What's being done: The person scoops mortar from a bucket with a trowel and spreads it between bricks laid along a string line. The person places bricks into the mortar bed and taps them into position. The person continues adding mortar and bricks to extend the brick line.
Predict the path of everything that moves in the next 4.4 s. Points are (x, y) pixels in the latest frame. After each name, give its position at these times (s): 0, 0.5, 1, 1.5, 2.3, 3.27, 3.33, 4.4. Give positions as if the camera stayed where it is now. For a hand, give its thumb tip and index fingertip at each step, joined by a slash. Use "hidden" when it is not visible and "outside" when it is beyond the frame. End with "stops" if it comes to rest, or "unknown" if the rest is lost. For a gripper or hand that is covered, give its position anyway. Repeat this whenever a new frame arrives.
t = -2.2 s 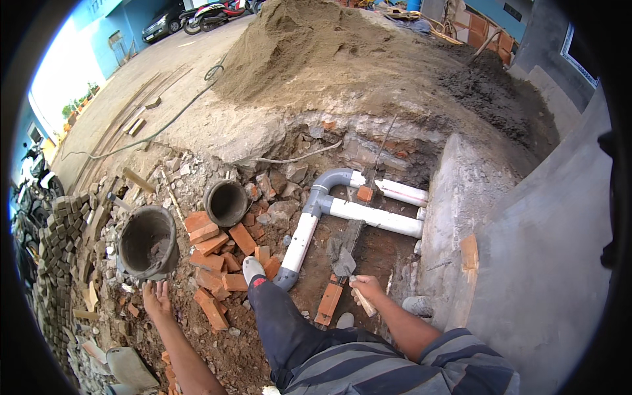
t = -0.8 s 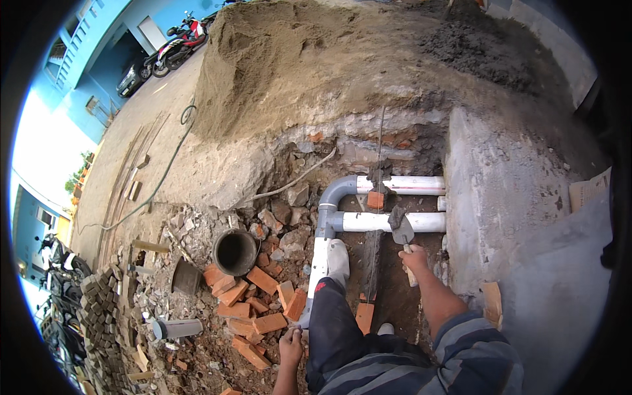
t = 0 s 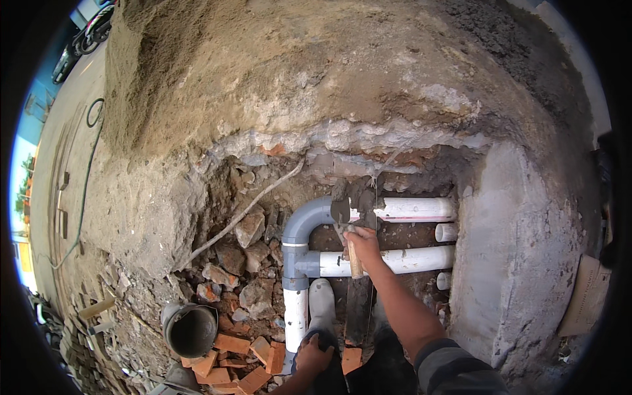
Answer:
steel trowel with wooden handle: (345, 227) (357, 223) (398, 188) (388, 205) (393, 199) (385, 187) (390, 190) (370, 222)
left hand: (333, 348)/(315, 335) (333, 339)/(314, 333) (339, 333)/(319, 327) (342, 332)/(323, 332) (345, 334)/(325, 333) (339, 340)/(321, 338) stops
right hand: (347, 233)/(346, 234) (379, 244)/(375, 245) (410, 197)/(408, 195) (399, 224)/(399, 222) (411, 214)/(409, 211) (406, 194)/(403, 193) (412, 201)/(409, 199) (386, 231)/(388, 230)

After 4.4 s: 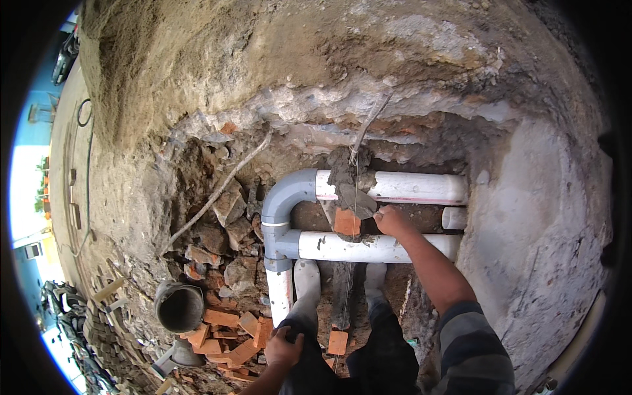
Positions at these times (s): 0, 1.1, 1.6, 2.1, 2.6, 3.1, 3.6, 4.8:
steel trowel with wooden handle: (358, 201) (383, 211) (341, 169) (345, 212) (364, 195) (373, 214) (366, 234) (363, 221)
right hand: (376, 214)/(381, 212) (392, 243)/(396, 245) (335, 184)/(332, 192) (364, 246)/(367, 243) (389, 211)/(389, 205) (386, 235)/(385, 240) (371, 238)/(369, 247) (373, 241)/(378, 238)

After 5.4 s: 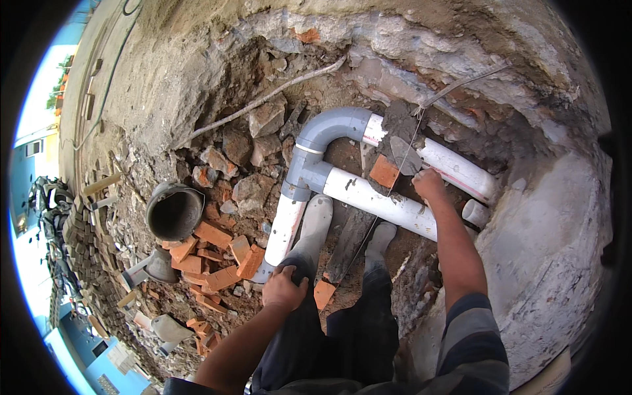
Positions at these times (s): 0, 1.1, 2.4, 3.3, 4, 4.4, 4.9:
steel trowel with wooden handle: (406, 158) (364, 344) (351, 329) (356, 329) (356, 329) (354, 329) (358, 296)
whole orange brick: (240, 248) (239, 247) (303, 242) (345, 246) stops
left hand: (305, 282)/(292, 268) (249, 258)/(242, 258) (292, 243)/(292, 230) (347, 239)/(346, 229) (347, 254)/(338, 224) (348, 254)/(337, 224) (338, 256)/(351, 235)
right hand: (414, 178)/(422, 175) (374, 320)/(373, 325) (333, 345)/(336, 350) (338, 345)/(339, 350) (339, 346)/(340, 351) (338, 346)/(339, 352) (347, 320)/(345, 321)

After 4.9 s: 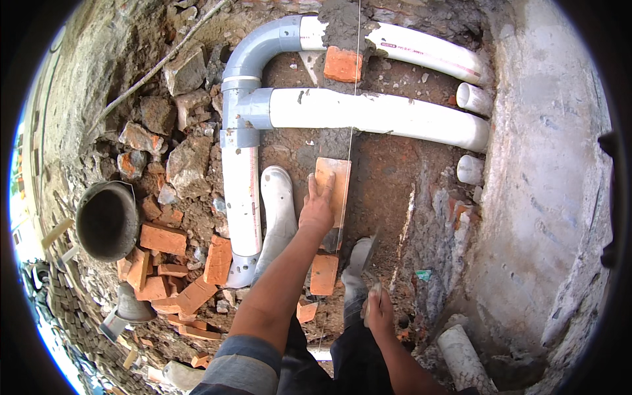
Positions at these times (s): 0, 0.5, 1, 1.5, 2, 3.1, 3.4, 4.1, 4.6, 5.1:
steel trowel with wooden handle: (372, 256) (346, 204) (365, 236) (353, 197) (386, 169) (410, 216) (411, 247) (413, 245) (415, 243) (398, 250)
left hand: (324, 211)/(330, 174) (325, 210)/(329, 176) (334, 214)/(335, 177) (332, 215)/(333, 177) (335, 208)/(337, 178) (242, 287)/(229, 280) (224, 287)/(215, 284) (208, 293)/(201, 300) (185, 316)/(201, 321) (186, 318)/(195, 322)
right hand: (370, 294)/(368, 297) (355, 226)/(358, 235) (354, 262)/(359, 258) (344, 232)/(355, 223) (361, 234)/(369, 220) (404, 260)/(413, 256) (411, 286)/(419, 280) (426, 280)/(436, 272) (415, 289)/(419, 293) (402, 289)/(406, 293)

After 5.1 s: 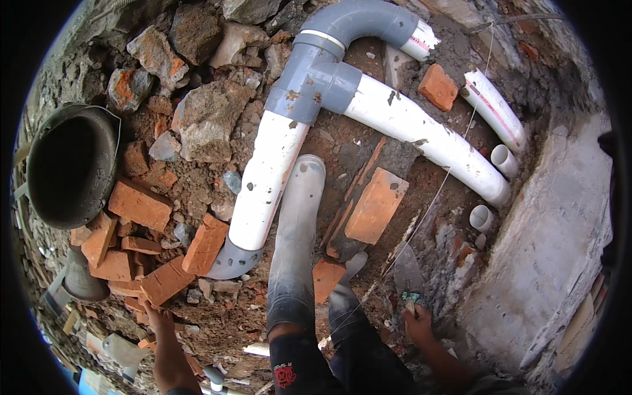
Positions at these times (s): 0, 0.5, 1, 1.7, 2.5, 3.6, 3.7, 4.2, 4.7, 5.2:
steel trowel with wooden handle: (407, 274) (391, 292) (372, 301) (370, 302) (375, 300) (389, 281) (406, 255) (398, 177) (393, 188) (400, 211)
orange half brick: (136, 304) (181, 313) (402, 160) (391, 162) (385, 154) (388, 157) (388, 157) (389, 157) stops
left hand: (145, 300)/(153, 305) (190, 334)/(168, 301) (385, 175)/(412, 145) (381, 169)/(405, 148) (379, 215)/(355, 169) (393, 162)/(374, 140) (392, 163)/(371, 139) (388, 164)/(369, 136) (374, 197)/(396, 159) (370, 201)/(393, 159)
right hand: (404, 311)/(406, 315) (376, 327)/(376, 330) (355, 336)/(356, 338) (355, 338)/(354, 338) (358, 336)/(358, 337) (371, 319)/(370, 318) (390, 299)/(386, 291) (400, 227)/(392, 222) (402, 233)/(402, 224) (389, 248)/(390, 244)

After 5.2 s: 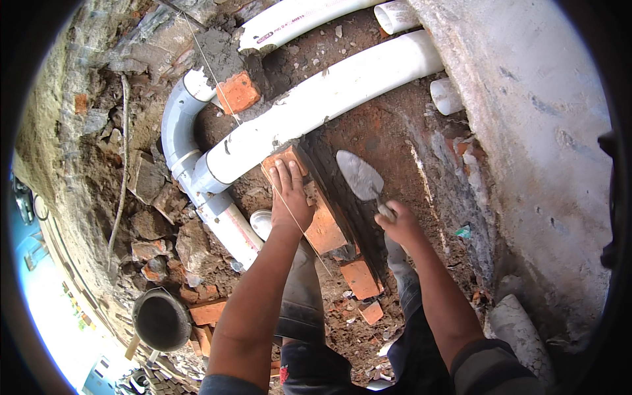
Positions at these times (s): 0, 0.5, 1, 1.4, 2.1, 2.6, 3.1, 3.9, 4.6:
steel trowel with wooden handle: (361, 178) (327, 154) (304, 135) (367, 170) (339, 172) (331, 177) (317, 180) (376, 203) (394, 251)
right hand: (377, 219)/(384, 210) (343, 190)/(348, 183) (347, 183)/(346, 162) (381, 207)/(383, 201) (351, 194)/(351, 200) (358, 231)/(364, 211) (369, 201)/(362, 186) (387, 243)/(394, 230) (404, 280)/(406, 278)

